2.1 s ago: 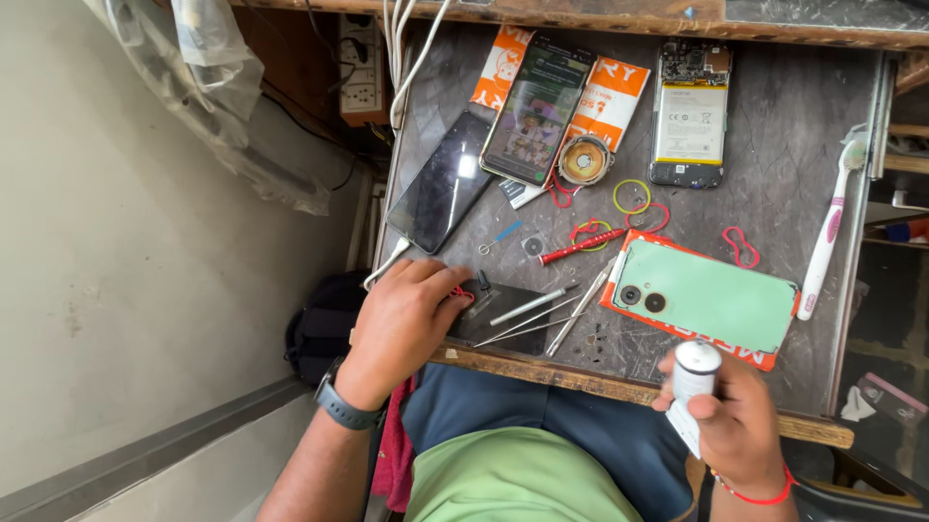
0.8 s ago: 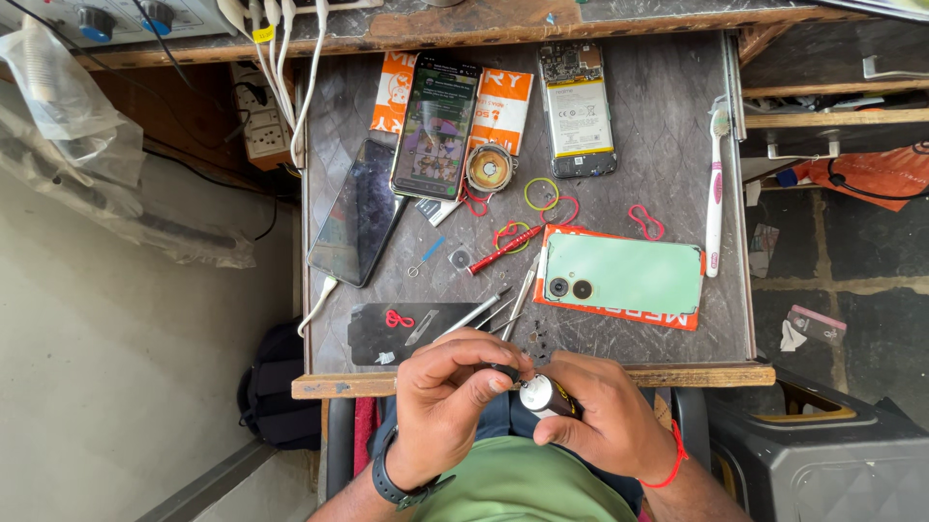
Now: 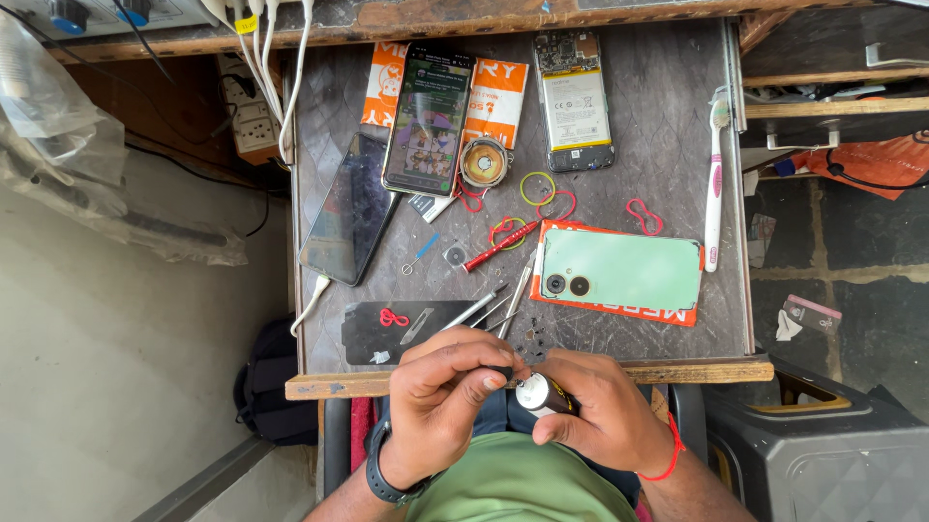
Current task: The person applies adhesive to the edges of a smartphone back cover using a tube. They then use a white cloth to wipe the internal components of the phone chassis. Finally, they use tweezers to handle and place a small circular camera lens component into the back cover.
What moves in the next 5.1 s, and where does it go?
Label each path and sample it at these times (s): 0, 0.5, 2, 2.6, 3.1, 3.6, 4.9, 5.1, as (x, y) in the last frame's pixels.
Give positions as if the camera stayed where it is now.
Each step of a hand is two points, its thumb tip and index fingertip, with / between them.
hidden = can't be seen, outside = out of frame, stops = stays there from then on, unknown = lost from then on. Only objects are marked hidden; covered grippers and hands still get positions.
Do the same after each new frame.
black adhesive tube: (543, 394) (545, 399) (690, 129) stops
small black tube cap: (502, 373) (501, 386) (673, 55) stops
mint green phone back cover: (620, 270) (620, 270) (620, 270) (614, 276) (620, 278) (922, 303) (843, 375) (840, 372)
white wiping cloth: hidden hidden hidden hidden hidden hidden (911, 112) (811, 111)
left hand: (501, 372)/(506, 362) (509, 379)/(507, 363) (518, 356)/(513, 322) (509, 358)/(505, 322) (510, 359)/(506, 320) (603, 338)/(612, 300) (909, 101)/(908, 105) (778, 122)/(789, 126)
right hand: (538, 439)/(530, 384) (543, 444)/(533, 388) (687, 229)/(699, 194) (636, 319)/(641, 235) (647, 322)/(652, 234) (876, 355)/(893, 266) (881, 404)/(830, 335) (879, 405)/(824, 332)

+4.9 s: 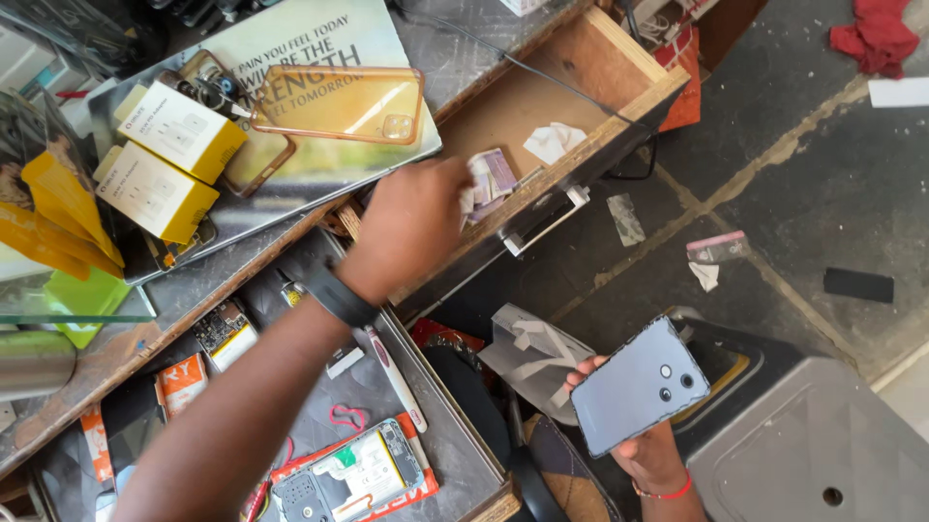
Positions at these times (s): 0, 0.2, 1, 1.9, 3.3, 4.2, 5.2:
mint green phone back cover: (639, 386) (633, 386) (650, 454) (499, 512) (371, 461) stops
white wiping cloth: (469, 197) (453, 195) (354, 431) outside outside outside outside
left hand: (454, 198)/(467, 190) (432, 226)/(452, 212) (335, 433)/(328, 427) outside outside outside outside
right hand: (630, 443)/(601, 361) (627, 447)/(594, 362) outside/(583, 411) outside/(457, 469) outside/(374, 445) outside/(375, 441) outside/(376, 437)

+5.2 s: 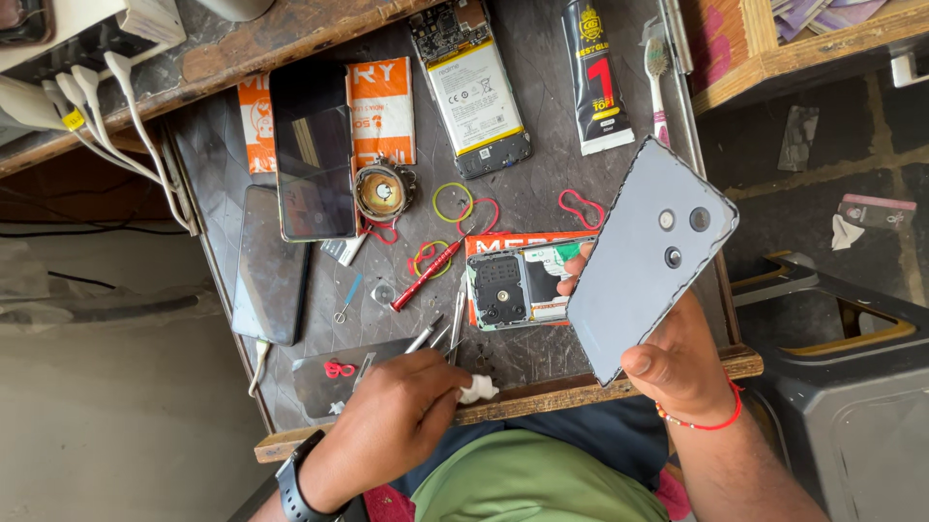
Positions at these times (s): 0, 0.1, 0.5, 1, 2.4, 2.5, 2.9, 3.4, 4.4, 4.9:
mint green phone back cover: (650, 258) (652, 257) (655, 252) (653, 252) (653, 253) (655, 252) (660, 249) (663, 249) (663, 246) (684, 242)
white wiping cloth: (478, 389) (472, 385) (458, 352) (485, 315) (521, 323) (520, 320) (487, 323) (494, 324) (489, 322) (401, 341)
open phone chassis: (531, 283) (531, 283) (531, 283) (531, 283) (531, 283) (531, 284) (534, 284) (534, 287) (535, 291) (552, 295)
left hand: (453, 396)/(462, 384) (455, 401)/(446, 387) (454, 371)/(454, 351) (472, 358)/(484, 320) (498, 372)/(506, 342) (496, 369)/(504, 337) (472, 365)/(486, 326) (474, 383)/(473, 347) (472, 380)/(472, 346) (389, 373)/(405, 326)
right hand: (638, 360)/(600, 240) (636, 356)/(603, 237) (629, 354)/(606, 229) (633, 351)/(604, 232) (640, 349)/(603, 236) (640, 347)/(603, 234) (642, 346)/(606, 234) (646, 346)/(609, 234) (644, 340)/(610, 232) (658, 340)/(617, 240)

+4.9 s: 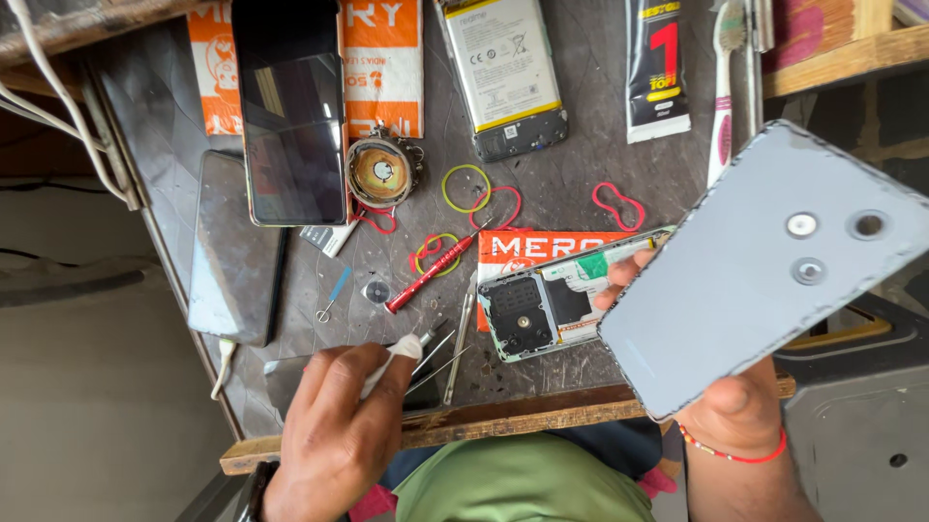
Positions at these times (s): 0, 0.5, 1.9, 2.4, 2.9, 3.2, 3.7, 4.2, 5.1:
mint green phone back cover: (762, 268) (761, 263) (850, 358) (613, 350) (587, 315) (582, 315) (581, 310) (579, 312) (583, 300)
white wiping cloth: (401, 354) (506, 352) (439, 390) (360, 346) stops
left hand: (387, 391)/(408, 342) (485, 404)/(504, 354) (434, 389)/(436, 361) (361, 386)/(322, 361) (363, 381)/(329, 356) (363, 381)/(329, 356) (362, 384)/(331, 357) (367, 382)/(339, 359) (496, 320)/(499, 238)
right hand: (733, 391)/(664, 250) (727, 389)/(668, 246) (823, 452)/(770, 305) (656, 374)/(645, 285) (638, 347)/(611, 257) (634, 346)/(605, 253) (633, 343)/(604, 250) (627, 340)/(599, 247) (624, 334)/(631, 238)

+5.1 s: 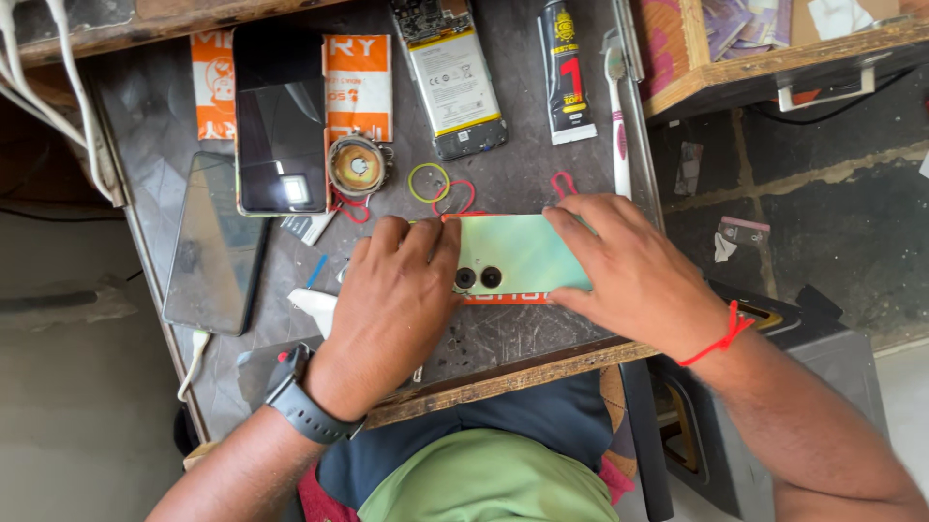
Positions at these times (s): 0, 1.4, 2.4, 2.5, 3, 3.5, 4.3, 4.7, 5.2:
black adhesive tube: (565, 75) (565, 75) (558, 58) (549, 45) (477, 386) (421, 425) (387, 378) (405, 389) (414, 381)
small black tube cap: outside outside outside outside (524, 291) hidden hidden hidden hidden
mint green phone back cover: (523, 255) (541, 251) (522, 263) stops
left hand: (451, 294)/(453, 214) (467, 283)/(478, 207) (414, 279)/(401, 207) (368, 331)/(344, 277) (480, 437)/(435, 367) (406, 483)/(406, 420) (393, 391)/(378, 347) (415, 400)/(389, 353) (429, 398)/(395, 349)
right hand: (557, 297)/(553, 213) (588, 308)/(592, 237) (532, 98)/(571, 20) (520, 82)/outside (481, 393)/(516, 271) (497, 389)/(498, 406) (496, 353)/(503, 337) (492, 356)/(501, 336) (491, 358)/(499, 339)

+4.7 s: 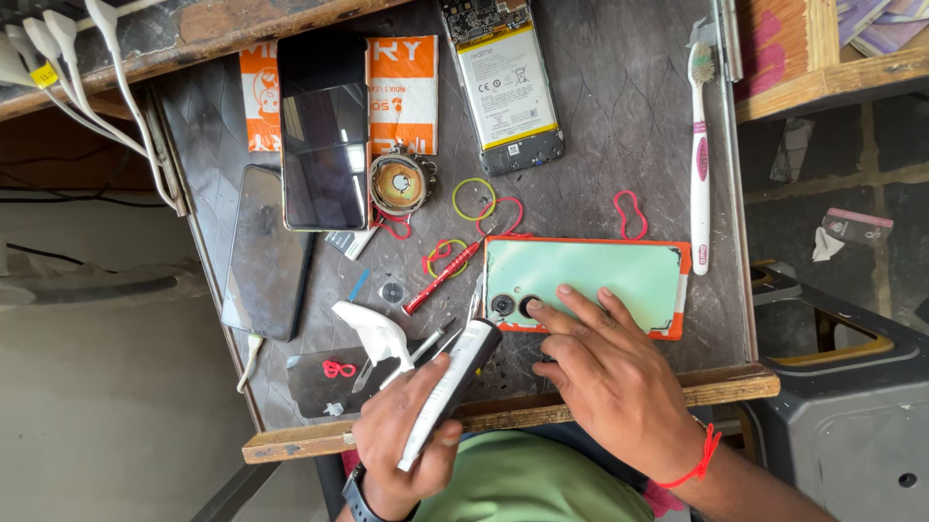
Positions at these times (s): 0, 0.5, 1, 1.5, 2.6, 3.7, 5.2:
black adhesive tube: (451, 389) (461, 378) (461, 376) (465, 378) (459, 382) (446, 382) (463, 370)

